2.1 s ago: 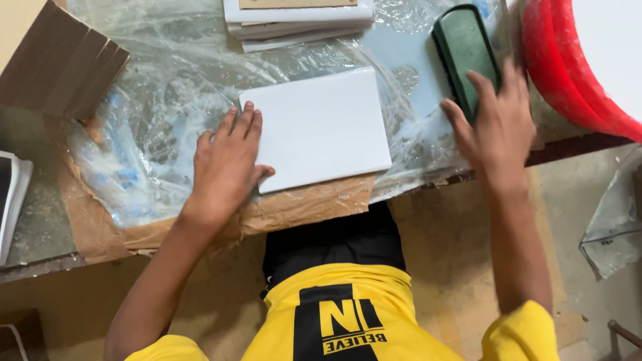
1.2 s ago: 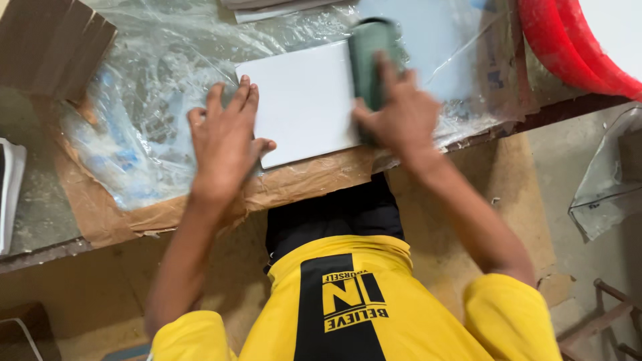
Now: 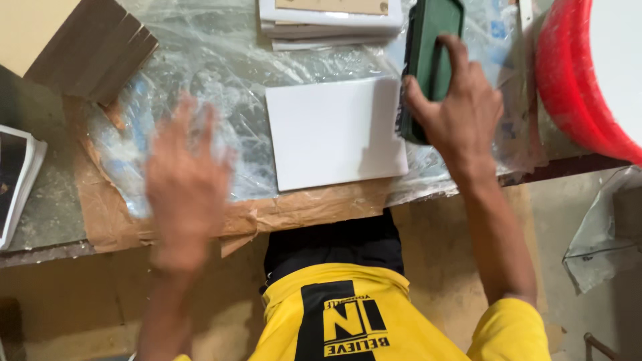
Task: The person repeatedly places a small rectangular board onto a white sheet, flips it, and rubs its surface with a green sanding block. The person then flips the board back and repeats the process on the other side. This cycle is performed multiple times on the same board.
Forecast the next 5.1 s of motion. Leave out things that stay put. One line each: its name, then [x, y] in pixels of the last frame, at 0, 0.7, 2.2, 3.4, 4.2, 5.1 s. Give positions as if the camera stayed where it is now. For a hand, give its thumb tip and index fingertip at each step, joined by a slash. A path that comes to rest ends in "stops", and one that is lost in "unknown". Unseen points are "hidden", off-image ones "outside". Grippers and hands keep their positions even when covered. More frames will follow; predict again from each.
green block brush: [431, 65] [500, 114] [489, 109] stops
left hand: [231, 153]/[218, 118] [275, 153]/[275, 143] [202, 159]/[207, 151] [279, 170]/[304, 138] [285, 142]/[255, 106] [289, 138]/[259, 112]
right hand: [400, 76]/[427, 30] [487, 116]/[526, 96] [463, 154]/[481, 132] [376, 171]/[377, 134] [332, 173]/[328, 139] [330, 175]/[329, 141]

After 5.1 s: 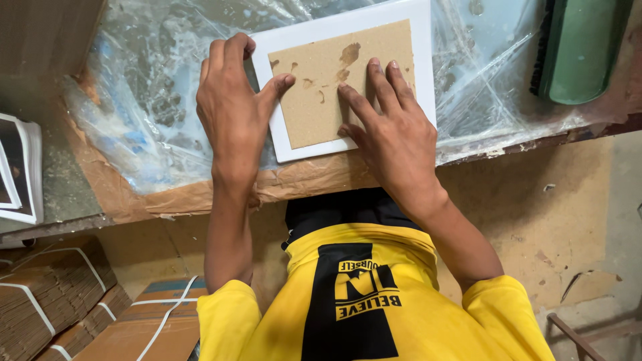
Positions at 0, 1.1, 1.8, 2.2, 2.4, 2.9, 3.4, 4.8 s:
green block brush: [584, 35] [584, 35] [584, 35] [584, 35] [584, 35] [584, 35] [584, 35] outside
small brown rectangular board: [344, 84] [344, 84] [344, 84] [344, 84] [344, 84] [338, 85] [344, 92] outside
white paper sheet: [344, 80] [344, 80] [344, 80] [344, 80] [342, 79] [340, 76] [344, 83] outside
left hand: [292, 81]/[250, 47] [278, 166]/[285, 148] [281, 159]/[283, 149] [279, 153]/[280, 144] [283, 148]/[282, 137] [308, 114]/[293, 70] [294, 117]/[252, 36] [286, 117]/[264, 25]
right hand: [344, 130]/[343, 87] [344, 134]/[343, 91] [348, 128]/[346, 86] [346, 126]/[344, 86] [346, 126]/[345, 84] [348, 125]/[353, 79] [384, 160]/[384, 125] [550, 29]/outside

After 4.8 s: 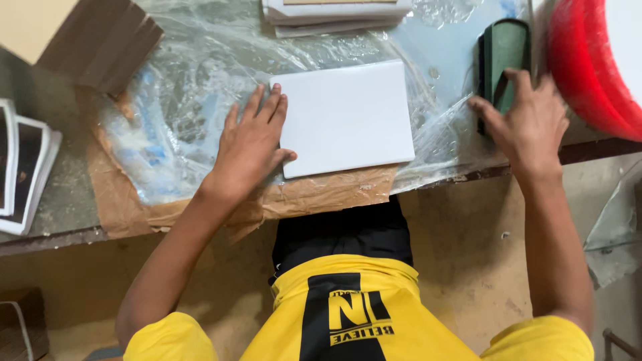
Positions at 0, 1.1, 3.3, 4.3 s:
green block brush: [505, 72] [438, 93] [486, 82] [486, 82]
left hand: [291, 158]/[282, 92] [423, 173]/[416, 154] [180, 90]/[183, 73] [300, 186]/[320, 159]
right hand: [472, 105]/[514, 68] [419, 112]/[449, 51] [425, 158]/[420, 136] [398, 162]/[392, 138]

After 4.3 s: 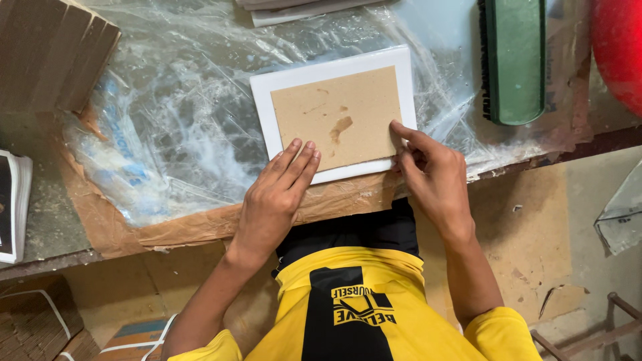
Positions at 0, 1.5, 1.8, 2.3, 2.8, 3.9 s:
left hand: [295, 182]/[316, 152] [266, 102]/[247, 98] [250, 92]/[241, 88] [274, 118]/[253, 91] [263, 109]/[249, 94] [277, 122]/[258, 109]
right hand: [406, 150]/[399, 121] [345, 146]/[342, 110] [345, 145]/[345, 108] [345, 143]/[344, 108] [345, 144]/[345, 110] [344, 139]/[349, 105]

